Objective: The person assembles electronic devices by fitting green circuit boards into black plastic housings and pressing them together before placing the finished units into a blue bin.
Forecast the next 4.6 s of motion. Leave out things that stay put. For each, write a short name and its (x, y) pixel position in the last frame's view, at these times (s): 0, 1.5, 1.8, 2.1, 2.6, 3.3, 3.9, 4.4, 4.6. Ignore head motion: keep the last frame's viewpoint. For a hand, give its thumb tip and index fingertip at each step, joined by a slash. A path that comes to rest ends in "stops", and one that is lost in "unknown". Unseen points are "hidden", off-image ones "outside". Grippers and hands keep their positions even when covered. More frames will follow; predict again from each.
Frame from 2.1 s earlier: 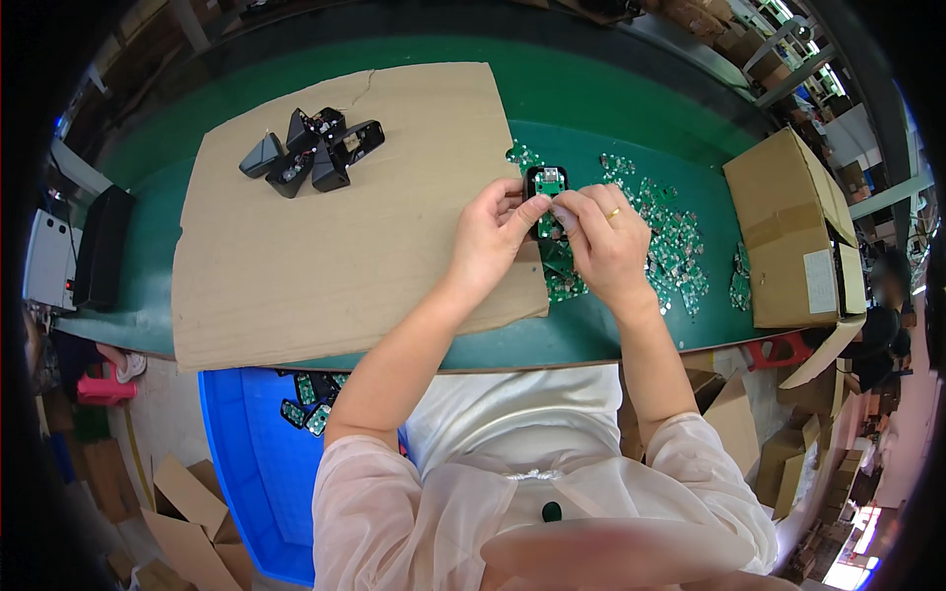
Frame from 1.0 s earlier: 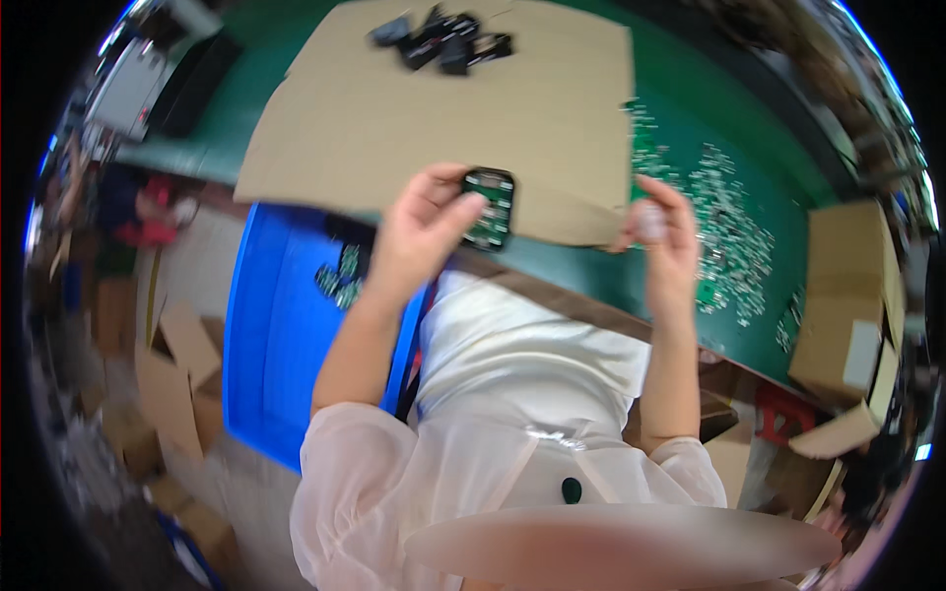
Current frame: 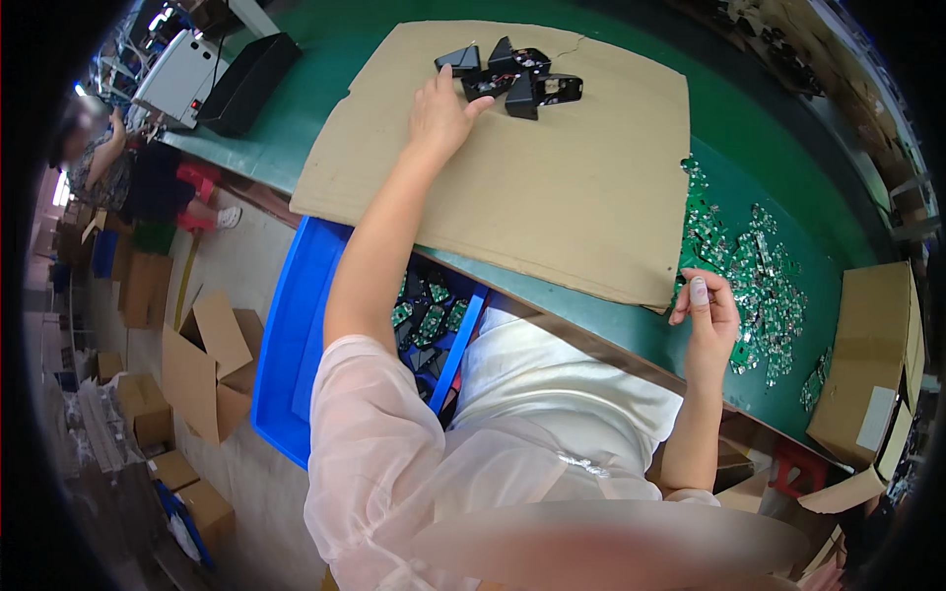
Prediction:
black plastic housing: (483, 84) (677, 187) (677, 204) (697, 235) (694, 253) (686, 212) (687, 211) (704, 218) (698, 218)
green circuit board: hidden hidden (757, 263) (743, 231) (719, 222) (719, 221) (725, 227) (715, 218) (705, 220)
left hand: (482, 92)/(450, 64) (675, 179)/(678, 163) (681, 194)/(683, 187) (703, 221)/(710, 210) (702, 239)/(706, 232) (692, 205)/(691, 195) (695, 202)/(694, 194) (703, 207)/(702, 193) (706, 208)/(703, 196)
right hand: (697, 278)/(684, 269) (751, 259)/(758, 257) (753, 258)/(761, 254) (747, 236)/(744, 243) (738, 236)/(732, 222) (737, 244)/(733, 241) (745, 242)/(739, 240) (731, 236)/(727, 237) (720, 236)/(723, 231)

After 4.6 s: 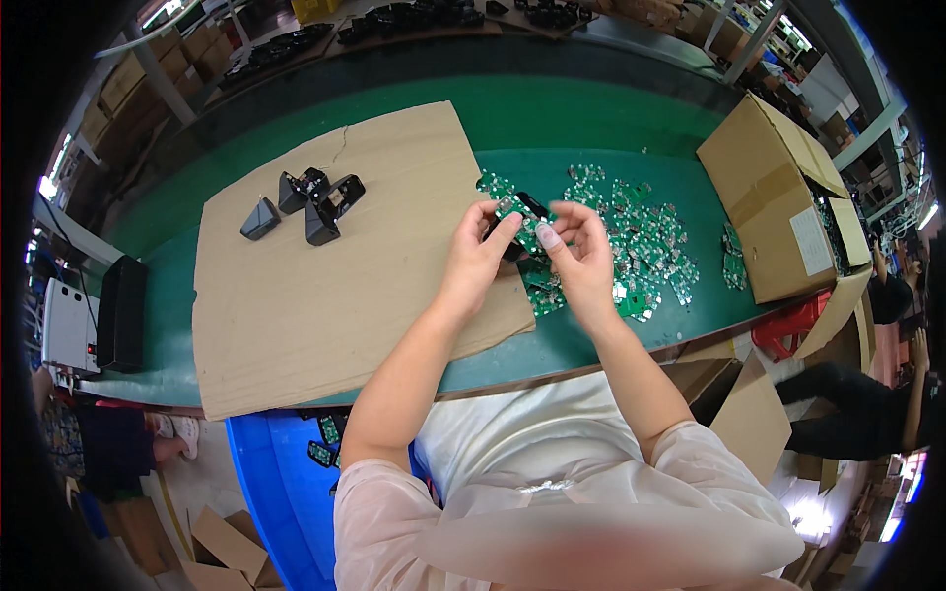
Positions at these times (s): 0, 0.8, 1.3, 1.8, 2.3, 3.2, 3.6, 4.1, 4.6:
right hand: (544, 227)/(546, 220) (547, 216)/(553, 212) (536, 230)/(539, 224) (551, 225)/(551, 217) (551, 241)/(550, 233) stops

